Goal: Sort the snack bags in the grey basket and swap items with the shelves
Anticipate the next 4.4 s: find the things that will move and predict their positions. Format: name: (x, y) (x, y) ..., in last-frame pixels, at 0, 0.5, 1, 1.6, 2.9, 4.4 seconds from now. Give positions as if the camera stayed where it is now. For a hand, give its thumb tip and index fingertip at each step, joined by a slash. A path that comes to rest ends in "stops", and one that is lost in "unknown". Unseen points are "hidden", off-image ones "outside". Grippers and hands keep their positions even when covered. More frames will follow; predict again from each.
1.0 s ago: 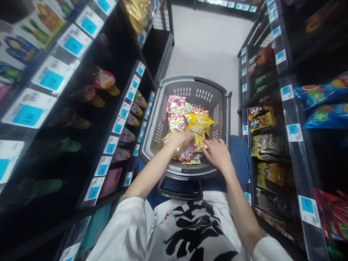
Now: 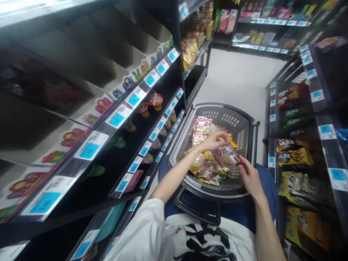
pink peach gummy bag: (226, 154) (242, 149) (245, 147) (242, 148) (242, 152) (226, 142)
left hand: (228, 144)/(227, 143) (233, 144)/(231, 137) (236, 165)/(238, 151) (234, 165)/(239, 149) (234, 171)/(240, 153) (221, 125)/(218, 132)
right hand: (234, 164)/(233, 156) (242, 162)/(245, 153) unknown

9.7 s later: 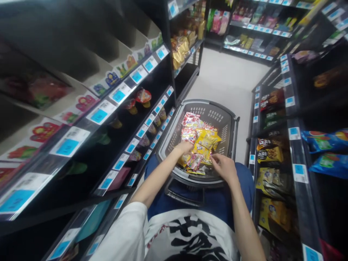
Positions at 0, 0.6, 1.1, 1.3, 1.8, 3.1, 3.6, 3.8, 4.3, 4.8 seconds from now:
yellow potato snack bag: (199, 152) (197, 148) (205, 154) (208, 155) (207, 162) (207, 154) (204, 150) (205, 150) (207, 149) (207, 147)
left hand: (193, 154)/(191, 152) (198, 135)/(196, 138) (207, 148)/(205, 151) (205, 141)/(206, 144) (197, 170)/(207, 156) (203, 163)/(205, 150) unknown
right hand: (211, 158)/(210, 159) (214, 158)/(213, 148) (211, 160)/(211, 160) (213, 157)/(214, 159) (218, 156)/(216, 162) (212, 145)/(219, 151) (212, 146)/(216, 153) (211, 145)/(217, 151) (213, 145)/(213, 145) (216, 146)/(216, 147)

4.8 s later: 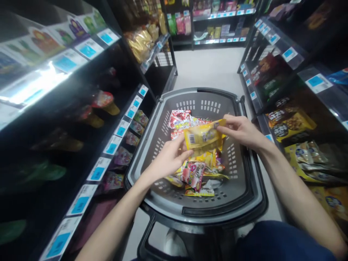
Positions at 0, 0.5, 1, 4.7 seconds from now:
yellow potato snack bag: (203, 136) (213, 151) (212, 151) hidden
left hand: (193, 151)/(192, 145) (207, 163)/(202, 174) (210, 164)/(203, 176) unknown
right hand: (215, 128)/(217, 132) (214, 133)/(218, 141) (213, 135)/(217, 141) (342, 204)/outside

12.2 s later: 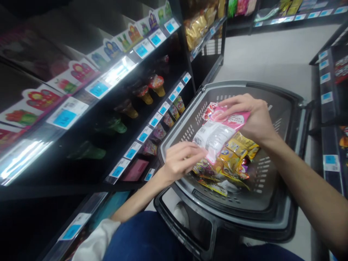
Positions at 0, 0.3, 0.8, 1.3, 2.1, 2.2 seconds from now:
pink peach gummy bag: (220, 132) (224, 136) (223, 135) (222, 134) (216, 134) (211, 136)
left hand: (200, 158)/(208, 155) (210, 167)/(214, 173) (210, 167)/(215, 166) (211, 166)/(213, 167) (201, 162)/(207, 160) (200, 159)/(201, 153)

